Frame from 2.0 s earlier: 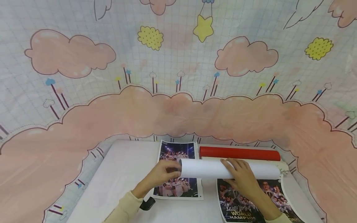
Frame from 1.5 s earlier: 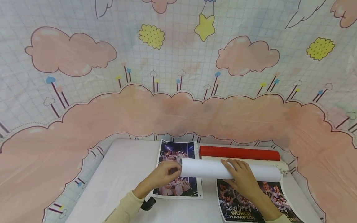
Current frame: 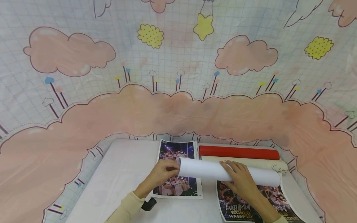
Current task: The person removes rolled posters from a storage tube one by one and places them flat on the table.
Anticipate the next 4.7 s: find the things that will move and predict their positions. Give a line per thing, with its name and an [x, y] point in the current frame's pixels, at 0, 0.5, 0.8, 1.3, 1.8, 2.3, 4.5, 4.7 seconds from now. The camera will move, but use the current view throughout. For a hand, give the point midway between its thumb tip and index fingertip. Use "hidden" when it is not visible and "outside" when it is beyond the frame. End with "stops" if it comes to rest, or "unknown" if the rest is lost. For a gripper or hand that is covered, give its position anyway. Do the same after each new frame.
white poster tube: [230, 172] [229, 172] [230, 171] [228, 171] [228, 170] [232, 170] [255, 171] [256, 172]
poster with two trophy-lifting photos: hidden hidden hidden hidden hidden [175, 164] hidden [162, 157]
left hand: [176, 171] [176, 172] [175, 172] [175, 172] [174, 172] [164, 170] unknown
right hand: [218, 173] [217, 173] [217, 172] [216, 171] [216, 171] [222, 171] [240, 169] [239, 170]

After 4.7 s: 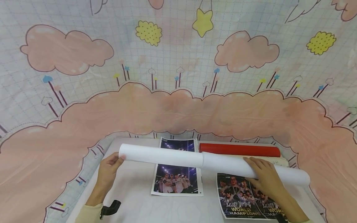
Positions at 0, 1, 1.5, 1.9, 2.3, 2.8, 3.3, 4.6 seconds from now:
white poster tube: [257, 170] [263, 166] [257, 164] [254, 167] [253, 168] [252, 166] [250, 164] [245, 162]
poster with two trophy-lifting photos: [162, 155] [146, 152] [142, 151] [141, 150] [141, 151] [143, 153] [145, 153] [147, 155]
left hand: [123, 155] [106, 154] [102, 156] [101, 157] [102, 157] [104, 158] [106, 158] [108, 159]
right hand: [239, 168] [248, 165] [242, 163] [239, 168] [238, 168] [238, 165] [236, 164] [238, 153]

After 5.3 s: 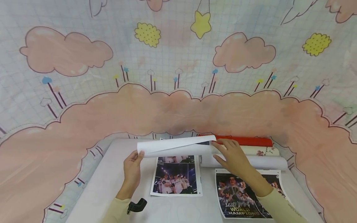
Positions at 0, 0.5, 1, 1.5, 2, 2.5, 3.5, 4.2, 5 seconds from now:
poster with two trophy-lifting photos: [176, 147] [181, 151] [183, 154] [188, 163] [187, 172] [183, 174] [181, 183] [180, 186] [179, 186]
left hand: [139, 150] [152, 152] [155, 154] [155, 156] [148, 156] [151, 158] [159, 179] [158, 189] [159, 193]
right hand: [210, 149] [203, 151] [203, 152] [206, 154] [202, 166] [198, 176] [199, 188] [196, 199] [195, 199]

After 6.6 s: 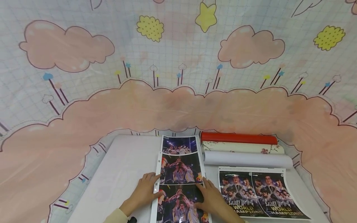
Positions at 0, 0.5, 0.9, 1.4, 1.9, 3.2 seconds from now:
poster with two trophy-lifting photos: [181, 185] [181, 184] [179, 180] [166, 172] [149, 163] [135, 159]
left hand: [159, 183] [160, 194] [158, 192] [144, 184] [126, 176] [113, 167]
right hand: [191, 194] [195, 190] [194, 186] [182, 180] [165, 173] [147, 169]

